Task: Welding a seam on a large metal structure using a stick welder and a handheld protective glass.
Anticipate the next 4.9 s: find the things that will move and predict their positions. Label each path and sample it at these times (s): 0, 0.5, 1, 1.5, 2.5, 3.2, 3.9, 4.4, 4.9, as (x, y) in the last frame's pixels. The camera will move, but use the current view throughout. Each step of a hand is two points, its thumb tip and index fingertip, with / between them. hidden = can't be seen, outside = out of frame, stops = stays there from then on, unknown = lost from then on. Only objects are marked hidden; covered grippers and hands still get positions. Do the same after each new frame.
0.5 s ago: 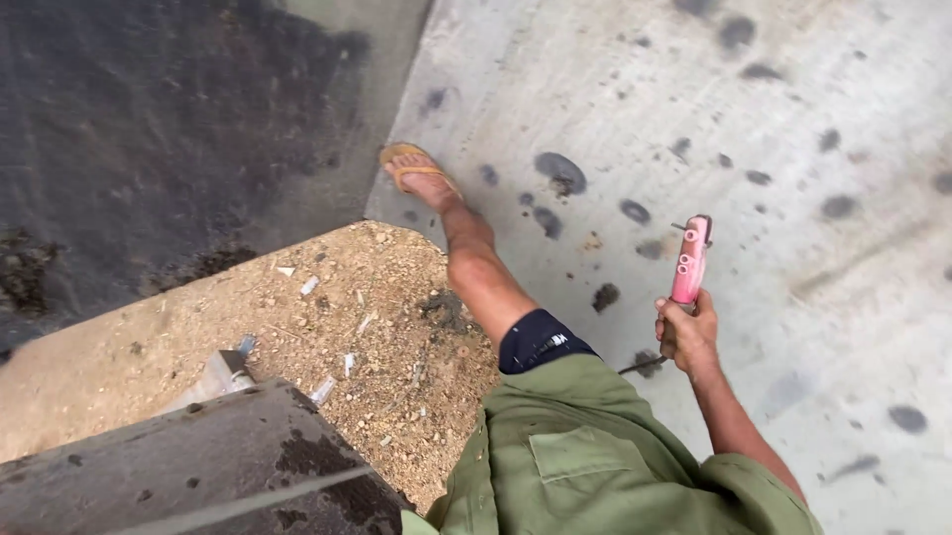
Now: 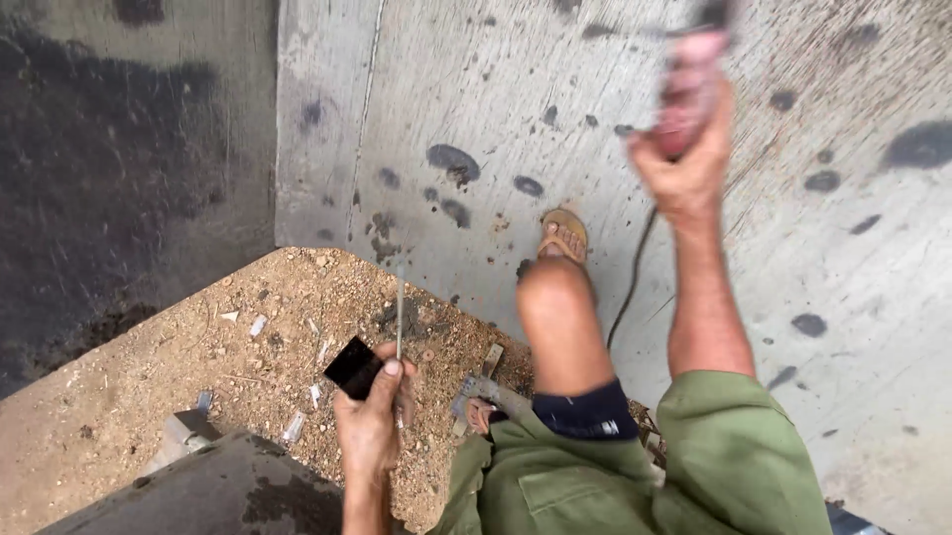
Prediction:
pink electrode holder: (687, 97) (469, 172) (446, 211) (456, 225) outside outside outside outside outside
dark rectangular welding glass: (354, 367) (296, 332) (357, 322) (343, 299) (484, 356) (541, 422) (612, 394) (772, 306) outside
thin gray welding rod: (400, 334) (300, 314) (362, 286) (358, 254) outside hidden hidden hidden hidden
left hand: (390, 365)/(388, 346) (319, 316)/(307, 299) (357, 320)/(352, 300) (355, 274)/(340, 257) (499, 372)/(501, 375) (554, 434)/(541, 427) (611, 407)/(611, 402) outside outside
right hand: (630, 134)/(688, 74) (485, 193)/(487, 148) (465, 235)/(456, 193) (485, 250)/(476, 204) outside outside outside outside outside

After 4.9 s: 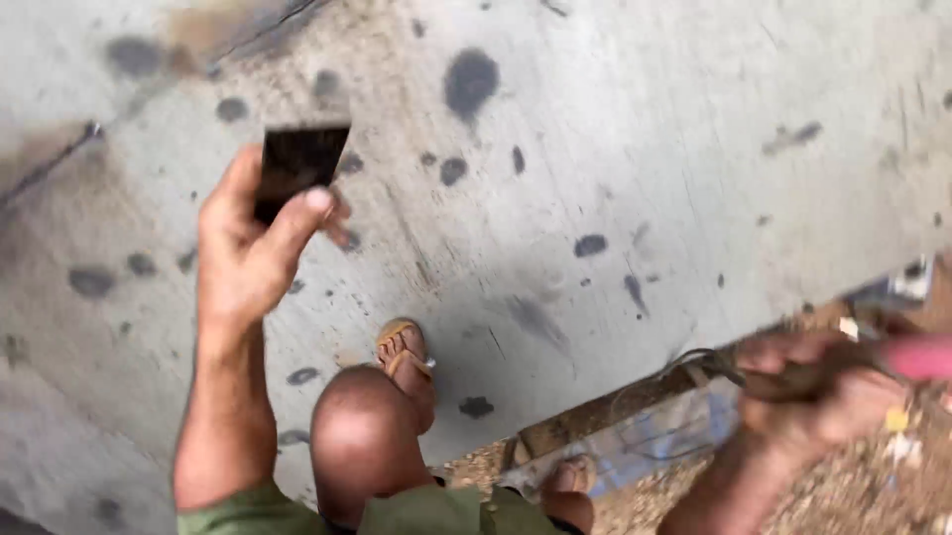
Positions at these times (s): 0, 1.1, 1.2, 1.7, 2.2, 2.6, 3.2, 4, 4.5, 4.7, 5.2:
pink electrode holder: (900, 360) outside (698, 36) (669, 8) (661, 2) (665, 2) (668, 7) outside outside stops
dark rectangular welding glass: (300, 168) outside (325, 16) (382, 30) (352, 50) (380, 63) (397, 79) (383, 51) (344, 44) (355, 50) (420, 90)
left hand: (315, 197)/(286, 148) (217, 83)/(146, 41) (213, 64)/(144, 22) (311, 98)/(287, 51) (299, 102)/(309, 58) (330, 113)/(338, 62) (342, 132)/(344, 81) (320, 115)/(276, 65) (269, 96)/(207, 54) (283, 106)/(220, 56) (353, 139)/(346, 102)
right hand: (872, 386)/(898, 324) (641, 115)/(667, 114) (658, 105)/(666, 107) (619, 67)/(651, 80) (613, 60)/(647, 76) (621, 62)/(654, 75) (621, 67)/(664, 70) (626, 57)/(656, 80) (641, 60)/(666, 83) (639, 56)/(663, 76) (637, 56)/(663, 75)

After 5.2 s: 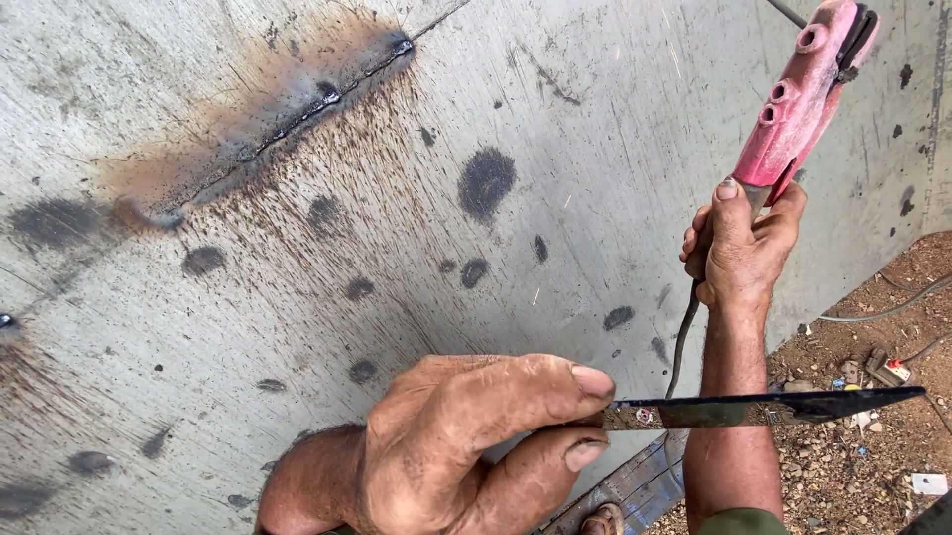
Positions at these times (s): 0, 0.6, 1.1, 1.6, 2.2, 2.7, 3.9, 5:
pink electrode holder: (785, 126) (783, 128) (792, 125) (788, 121) (793, 125) (785, 122) (769, 122) (763, 123)
dark rectangular welding glass: (736, 410) (724, 413) (654, 369) (732, 408) (649, 366) (726, 400) (720, 403) (715, 392)
thin gray welding rod: (787, 12) (777, 9) (789, 9) (784, 7) (794, 9) (780, 6) (769, 6) (763, 7)
left hand: (588, 445)/(577, 396) (594, 442)/(591, 394) (515, 428)/(428, 361) (593, 442)/(598, 382) (512, 423)/(417, 364) (601, 436)/(593, 377) (594, 438)/(583, 371) (593, 430)/(579, 362)

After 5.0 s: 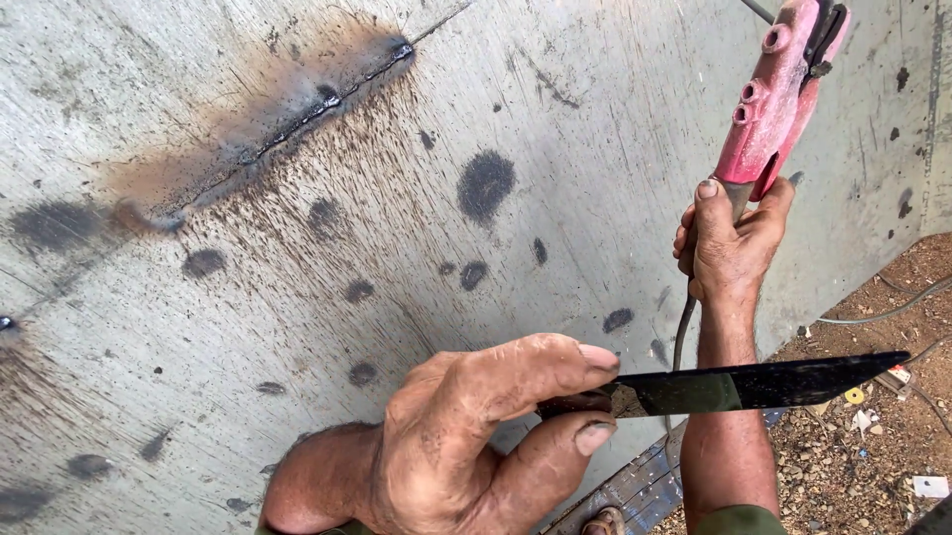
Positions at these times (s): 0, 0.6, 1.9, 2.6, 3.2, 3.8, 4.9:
dark rectangular welding glass: (714, 389) (684, 363) (641, 351) (714, 394) (666, 369) (707, 382) (710, 404)
left hand: (593, 429)/(578, 361) (561, 411)/(519, 354) (514, 413)/(425, 345) (593, 431)/(591, 367) (527, 423)/(446, 356) (590, 419)/(577, 354) (581, 437)/(570, 368)

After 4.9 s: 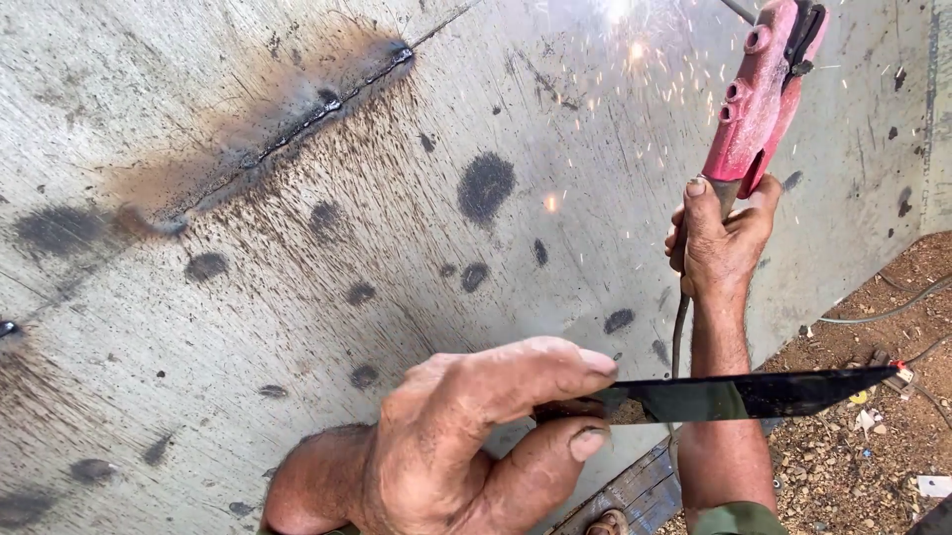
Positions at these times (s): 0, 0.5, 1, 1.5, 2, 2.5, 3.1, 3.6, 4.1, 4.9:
dark rectangular welding glass: (711, 398) (665, 379) (712, 406) (642, 377) (702, 401) (646, 372) (697, 396) (636, 371) (701, 399) (691, 387)
left hand: (584, 433)/(572, 364) (527, 428)/(450, 359) (590, 441)/(592, 367) (509, 436)/(422, 362) (581, 444)/(570, 361) (510, 434)/(425, 360) (577, 435)/(572, 353) (504, 435)/(410, 360) (586, 437)/(587, 354) (562, 430)/(540, 353)

